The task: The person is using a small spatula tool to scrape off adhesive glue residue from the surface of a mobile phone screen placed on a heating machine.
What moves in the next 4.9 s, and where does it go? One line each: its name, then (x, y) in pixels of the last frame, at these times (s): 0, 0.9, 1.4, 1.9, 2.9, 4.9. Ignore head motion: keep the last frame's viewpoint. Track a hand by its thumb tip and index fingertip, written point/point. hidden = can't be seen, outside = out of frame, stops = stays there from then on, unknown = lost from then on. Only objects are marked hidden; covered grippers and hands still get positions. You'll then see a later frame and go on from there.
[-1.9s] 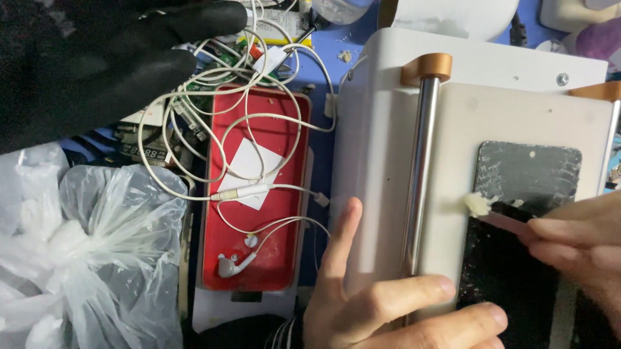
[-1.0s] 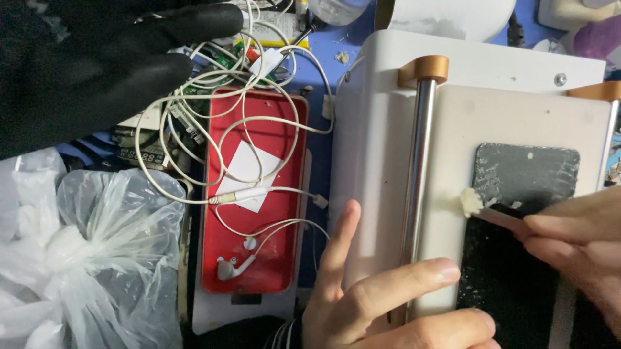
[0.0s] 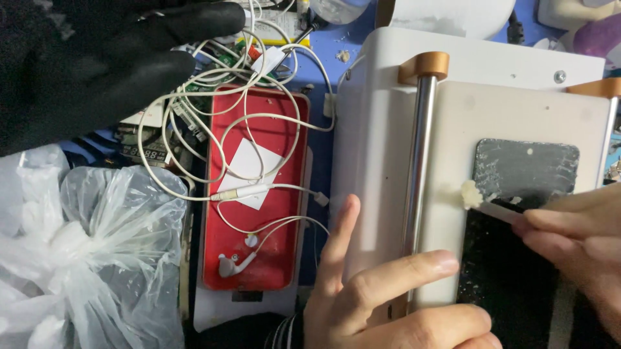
small flat spatula: (503, 214) (511, 220) (507, 219) (504, 218) (493, 224) (517, 221)
left hand: (499, 323)/(484, 317) (493, 327)/(481, 323) (483, 319)/(484, 320) (480, 317)/(483, 320) (495, 329)/(491, 311) (491, 327)/(490, 309)
right hand: (536, 245)/(528, 230) (547, 233)/(534, 242) unknown

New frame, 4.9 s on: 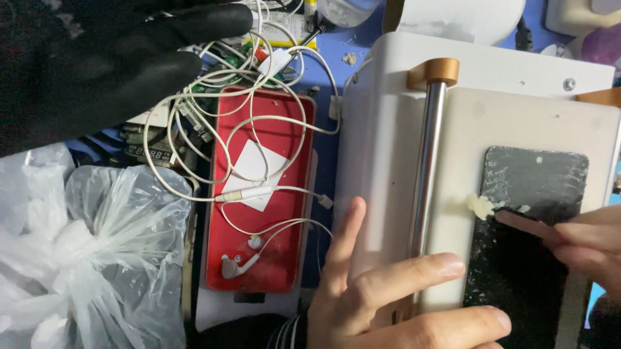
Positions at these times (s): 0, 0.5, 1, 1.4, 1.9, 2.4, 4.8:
small flat spatula: (524, 225) (521, 228) (509, 218) (527, 223) (517, 222) (504, 224) hidden
left hand: (499, 331)/(498, 314) (500, 332)/(497, 311) (507, 329)/(507, 307) (504, 333)/(506, 307) (501, 334)/(509, 310) (507, 337)/(512, 315) (495, 326)/(504, 317)
right hand: (560, 238)/(540, 241) (559, 226)/(534, 243) (548, 258)/(547, 249) (571, 240)/(556, 232) (554, 242)/(542, 239) (560, 242)/(545, 242) unknown

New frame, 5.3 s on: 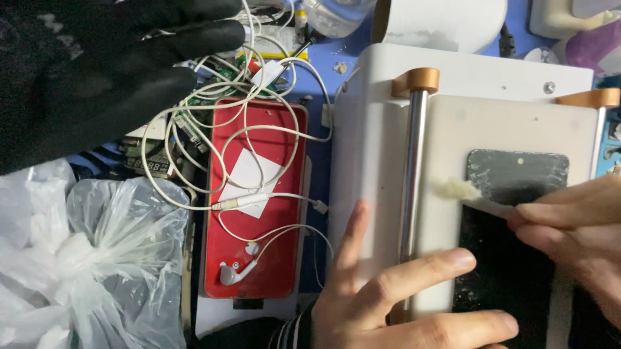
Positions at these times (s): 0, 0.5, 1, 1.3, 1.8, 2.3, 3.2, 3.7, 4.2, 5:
small flat spatula: hidden (576, 241) (536, 253) (522, 246) (519, 241) (486, 237) (510, 230) (512, 228) (516, 227) (516, 224)
left hand: (501, 337)/(503, 317) (522, 341)/(518, 317) (524, 340)/(537, 318) (517, 318)/(534, 311) (510, 323)/(531, 323) (515, 333)/(532, 318) (517, 329)/(536, 317) (516, 330)/(530, 319) (520, 331)/(536, 318) (518, 328)/(536, 320)

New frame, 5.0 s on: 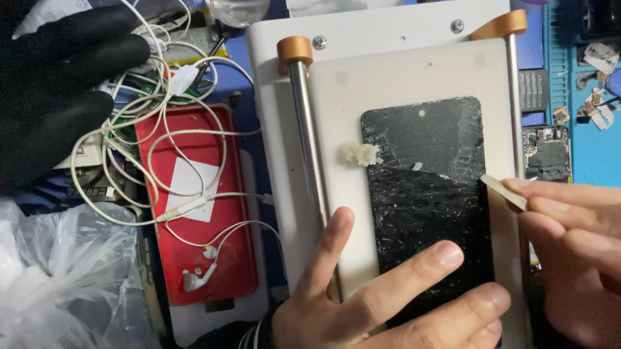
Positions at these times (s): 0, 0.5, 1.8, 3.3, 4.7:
small flat spatula: (505, 192) (521, 204) (522, 195) (509, 188) (499, 190)
right hand: (528, 245)/(571, 229) (558, 236)/(567, 233) (577, 211)/(555, 202) (548, 202)/(521, 183) (526, 224)/(508, 204)

